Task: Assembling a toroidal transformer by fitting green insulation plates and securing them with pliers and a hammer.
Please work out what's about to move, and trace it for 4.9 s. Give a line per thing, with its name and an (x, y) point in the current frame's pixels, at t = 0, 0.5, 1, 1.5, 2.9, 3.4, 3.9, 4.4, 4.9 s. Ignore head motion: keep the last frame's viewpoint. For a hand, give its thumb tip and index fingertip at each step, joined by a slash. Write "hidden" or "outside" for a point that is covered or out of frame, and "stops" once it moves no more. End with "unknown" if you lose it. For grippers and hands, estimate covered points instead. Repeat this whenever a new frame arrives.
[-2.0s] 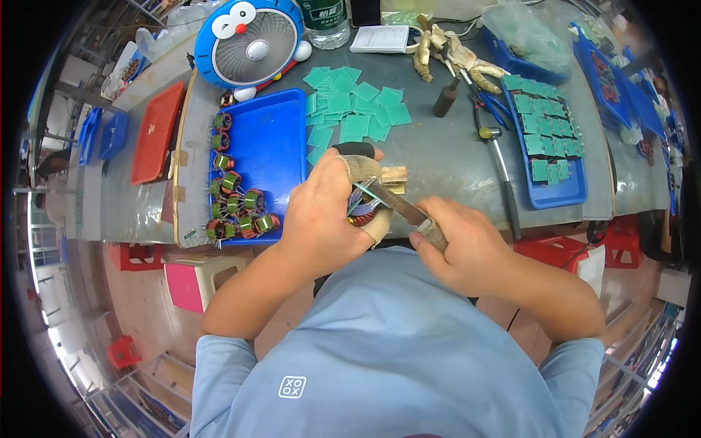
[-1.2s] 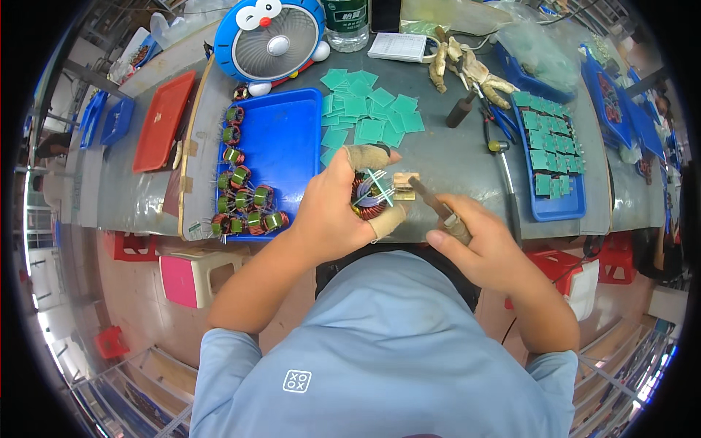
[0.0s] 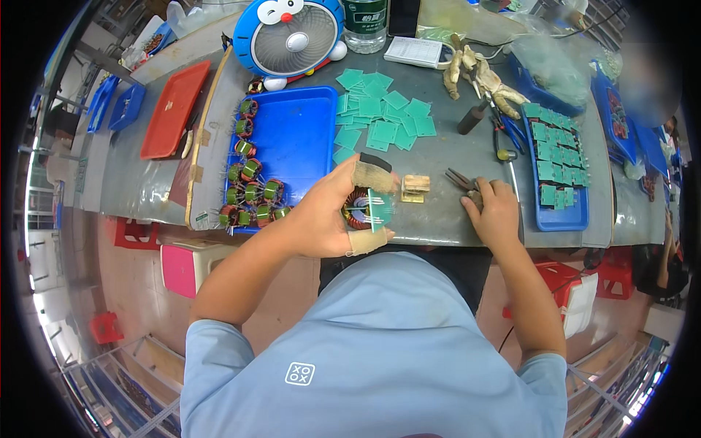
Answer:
copper toroidal coil with green plate: (365, 209) (335, 203) (344, 219) (343, 221) (341, 210) (343, 213) (432, 245) (404, 270) (369, 251)
flat-nose pliers with brown wrapped handles: (471, 191) (498, 187) stops
needle-nose pliers with cream taped handles: (496, 90) (496, 90) (496, 90) hidden (490, 85) (519, 84) (482, 195) (459, 227) (431, 272)
left hand: (386, 238)/(391, 191) (336, 223)/(338, 177) (360, 249)/(348, 197) (364, 250)/(349, 202) (362, 238)/(346, 192) (363, 240)/(349, 195) (437, 279)/(454, 242) (401, 294)/(422, 269) (376, 272)/(385, 238)
right hand: (468, 201)/(481, 182) (486, 173)/(496, 158) (486, 126)/(493, 125) (469, 77)/(475, 69) (494, 109)/(491, 94) (525, 87)/(521, 81) (506, 201)/(493, 175) (472, 250)/(438, 202) (428, 299)/(416, 266)

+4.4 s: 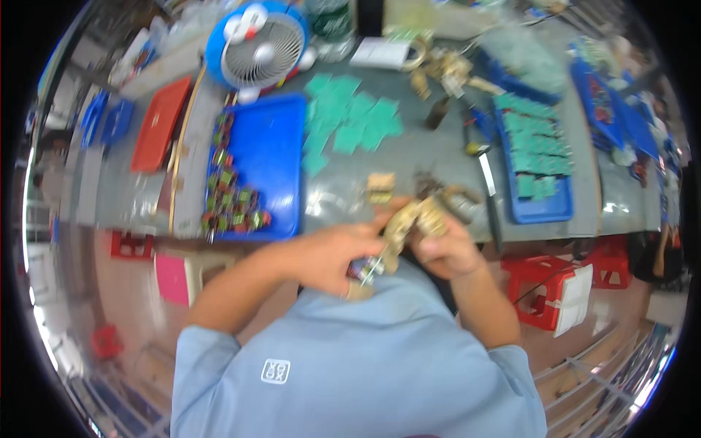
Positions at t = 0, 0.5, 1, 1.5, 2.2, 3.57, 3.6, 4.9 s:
copper toroidal coil with green plate: (366, 268) (327, 251) (333, 257) (334, 262) (329, 268) (326, 258) stops
needle-nose pliers with cream taped handles: (410, 222) (391, 271) (383, 269) (381, 275) (386, 284) (382, 273) (381, 274) (390, 275)
left hand: (365, 292)/(384, 266) (336, 271)/(341, 238) (343, 270)/(341, 242) (340, 274)/(345, 250) (340, 270)/(338, 252) (333, 267)/(334, 241) (334, 267)/(335, 241) (337, 270)/(336, 248)
right hand: (429, 244)/(395, 199) (389, 296)/(378, 264) (383, 297)/(368, 264) (383, 298)/(375, 267) (382, 310)/(376, 287) (384, 296)/(372, 263) (384, 296)/(372, 264) (389, 297)/(381, 268)

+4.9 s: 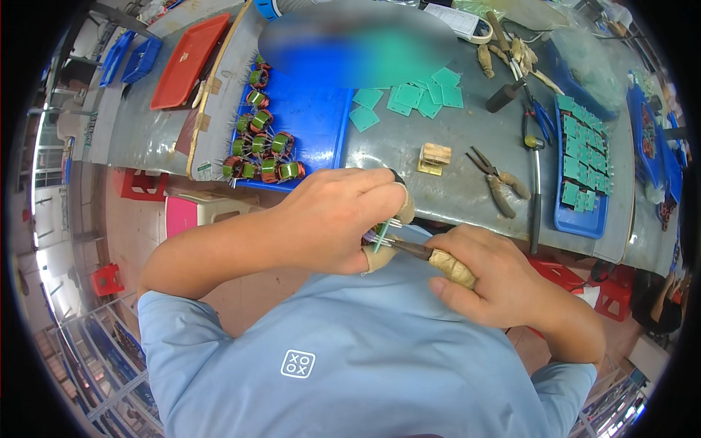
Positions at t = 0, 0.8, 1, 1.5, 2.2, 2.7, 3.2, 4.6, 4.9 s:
copper toroidal coil with green plate: (379, 233) (375, 235) (373, 250) (380, 241) (360, 143) (361, 138) (341, 140) (360, 135) (339, 103)
flat-nose pliers with brown wrapped handles: (495, 177) (495, 177) (495, 177) (495, 177) (495, 177) (494, 180) (511, 207) (455, 202) (454, 202)
needle-nose pliers with cream taped handles: (441, 261) (441, 252) (444, 268) (449, 253) (558, 98) (535, 94) stops
left hand: (384, 244)/(392, 220) (388, 253)/(405, 215) (382, 252)/(399, 225) (390, 245)/(405, 219) (370, 171)/(373, 112) (316, 94)/(373, 102) (314, 107)/(364, 109) (395, 163)/(379, 99) (333, 92)/(350, 74)
right hand: (437, 286)/(434, 252) (437, 278)/(434, 240) (440, 285)/(439, 252) (443, 277)/(442, 241) (552, 109)/(564, 100) (491, 204)/(507, 176) (520, 222)/(500, 193) (451, 222)/(435, 196) (451, 216)/(435, 193)

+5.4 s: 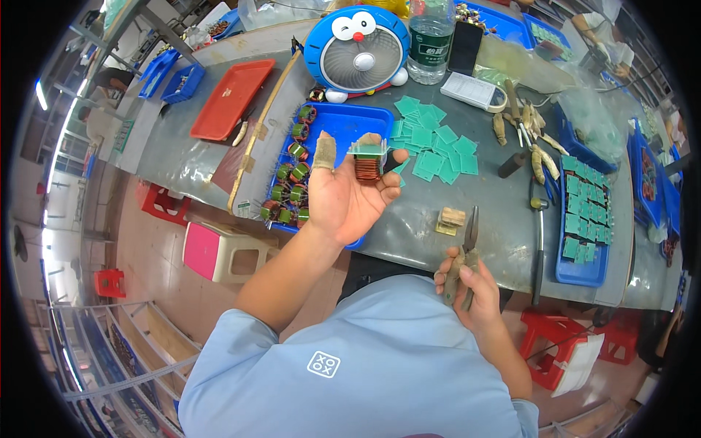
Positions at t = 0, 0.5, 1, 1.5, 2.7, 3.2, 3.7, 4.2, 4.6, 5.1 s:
copper toroidal coil with green plate: (369, 160) (374, 166) (401, 251) (399, 263) (409, 287) (409, 278) (402, 276) (404, 298) (403, 260) (420, 237)
flat-nose pliers with brown wrapped handles: (466, 256) (463, 257) (448, 282) (451, 292) (462, 309) (466, 294) (467, 292) (466, 308) (471, 281) (472, 262)
left hand: (319, 135)/(377, 133) (344, 145)/(374, 138) (402, 271)/(426, 230) (403, 285)/(426, 251) (402, 289)/(423, 268) (412, 287)/(431, 264) (410, 293)/(422, 267) (408, 298)/(423, 276) (412, 284)/(419, 247) (427, 266)/(436, 218)
right hand: (464, 269)/(451, 250) (464, 268)/(450, 248) (450, 305)/(452, 273) (450, 313)/(455, 285) (458, 331)/(467, 301) (461, 318)/(468, 289) (463, 319)/(472, 290) (464, 327)/(473, 297) (467, 306)/(475, 277) (466, 288)/(472, 259)

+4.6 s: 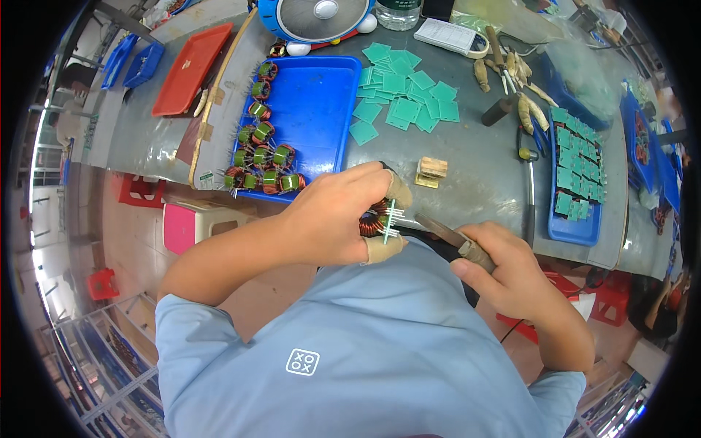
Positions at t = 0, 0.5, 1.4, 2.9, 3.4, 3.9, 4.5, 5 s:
copper toroidal coil with green plate: (379, 219) (397, 192) (399, 223) (404, 186) (420, 172) (406, 162) (395, 188) (403, 211)
flat-nose pliers with brown wrapped handles: (460, 242) (465, 221) (469, 244) (473, 207) (470, 188) (472, 193) (452, 210) (470, 229)
left hand: (392, 245)/(396, 203) (407, 224)/(414, 169) (427, 260)/(431, 218) (443, 206)/(436, 180) (435, 194)/(432, 146) (440, 189)/(423, 130) (425, 214)/(422, 170) (428, 242)/(425, 202)
right hand: (456, 269)/(464, 235) (454, 248)/(459, 214) (473, 267)/(473, 227) (487, 229)/(494, 206) (442, 197)/(442, 171) (460, 201)/(450, 183) (445, 233)/(451, 188) (469, 250)/(470, 220)

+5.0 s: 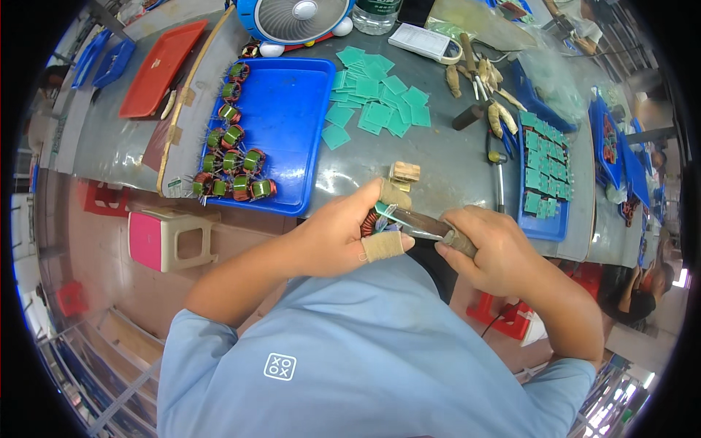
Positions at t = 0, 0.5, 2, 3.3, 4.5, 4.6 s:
copper toroidal coil with green plate: (377, 217) (369, 210) (392, 225) (391, 188) (380, 200) (387, 203)
flat-nose pliers with brown wrapped handles: (444, 231) (440, 225) (447, 212) (442, 200) (445, 200) (449, 204)
left hand: (404, 247)/(398, 206) (403, 239)/(398, 192) (412, 251)/(411, 222) (418, 230)/(386, 118) (401, 231)/(402, 206) (409, 227)/(407, 211)
right hand: (443, 252)/(443, 222) (444, 246)/(444, 214) (456, 227)/(459, 198) (405, 226)/(409, 184) (452, 223)/(458, 177) (461, 222)/(465, 187)

